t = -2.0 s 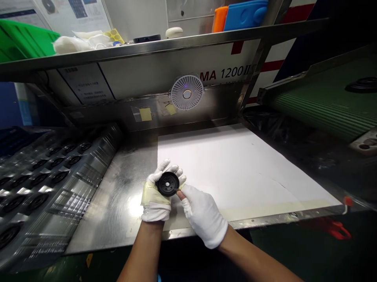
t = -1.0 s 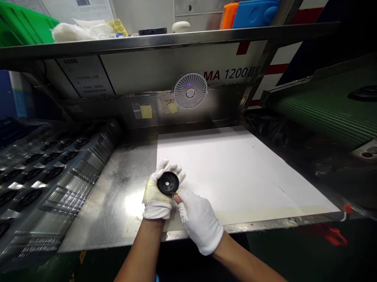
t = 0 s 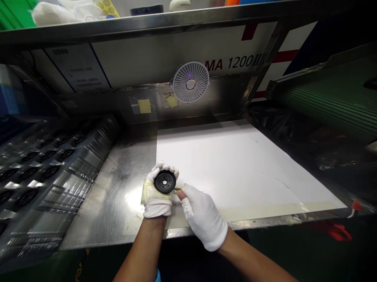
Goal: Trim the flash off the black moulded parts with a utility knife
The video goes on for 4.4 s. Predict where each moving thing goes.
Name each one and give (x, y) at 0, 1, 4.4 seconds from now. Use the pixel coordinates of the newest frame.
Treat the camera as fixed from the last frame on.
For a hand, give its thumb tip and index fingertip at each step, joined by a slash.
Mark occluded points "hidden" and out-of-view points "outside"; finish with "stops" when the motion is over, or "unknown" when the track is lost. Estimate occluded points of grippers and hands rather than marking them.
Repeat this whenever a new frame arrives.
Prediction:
black round moulded part: (165, 182) (164, 180) (100, 193)
black round moulded part: (372, 85) hidden (178, 182)
slim metal utility knife: (178, 190) (179, 187) (189, 164)
left hand: (161, 169)/(161, 165) (159, 168)/(159, 163) (171, 169)/(177, 166)
right hand: (180, 193)/(179, 199) (181, 189)/(179, 195) (186, 168)/(185, 167)

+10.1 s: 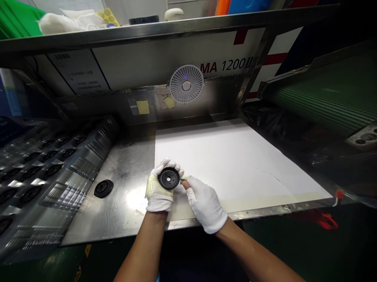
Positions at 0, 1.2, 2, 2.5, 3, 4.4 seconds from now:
black round moulded part: (169, 178) (166, 177) (172, 183) (176, 187) (176, 191) (188, 202)
slim metal utility knife: (184, 181) (183, 182) (282, 200) (261, 212) hidden (237, 196)
right hand: (185, 184)/(183, 188) (186, 184)/(186, 192) (281, 198)/(267, 179) (268, 200)/(256, 188) unknown

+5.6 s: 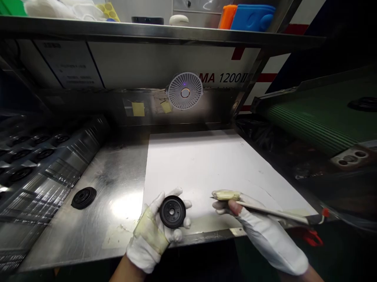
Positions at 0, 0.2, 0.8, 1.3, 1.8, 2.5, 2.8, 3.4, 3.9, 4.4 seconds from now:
black round moulded part: (173, 211) (173, 215) (171, 219) (170, 219) (171, 222) stops
slim metal utility knife: (262, 209) (241, 210) (222, 205) (215, 211) (214, 211) (213, 210) (216, 211) (212, 208) stops
left hand: (167, 195)/(180, 191) (166, 196)/(183, 195) (163, 198)/(181, 199) (163, 197)/(181, 208) (163, 199)/(183, 214) (165, 201)/(185, 218) (167, 200)/(187, 217) (168, 199)/(188, 217) (168, 199)/(188, 213) (168, 198)/(186, 217)
right hand: (231, 202)/(219, 202) (216, 203)/(209, 211) (192, 204)/(190, 210) (184, 209)/(184, 225) (182, 209)/(185, 234) (183, 214)/(186, 232) (186, 212)/(186, 233) (183, 212)/(188, 231) (182, 211)/(187, 225) (182, 210)/(186, 225)

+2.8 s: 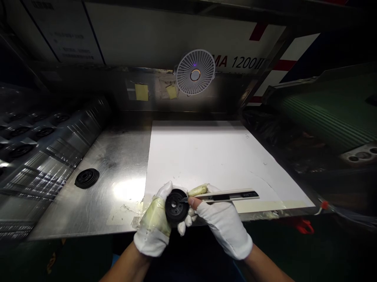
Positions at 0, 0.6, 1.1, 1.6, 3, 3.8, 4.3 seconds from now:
slim metal utility knife: (222, 197) (217, 194) (217, 194) (215, 194) (217, 197) (221, 198) (219, 192)
left hand: (170, 184)/(190, 201) (172, 183)/(191, 201) (171, 183)/(191, 198) (172, 183)/(189, 201) (180, 203)/(184, 192) (179, 203)/(184, 191) (183, 206)/(187, 197)
right hand: (191, 196)/(190, 216) (188, 196)/(191, 214) (187, 195)/(190, 209) (186, 194)/(189, 208) (196, 192)/(198, 207) (196, 195)/(196, 203) (197, 195)/(203, 204)

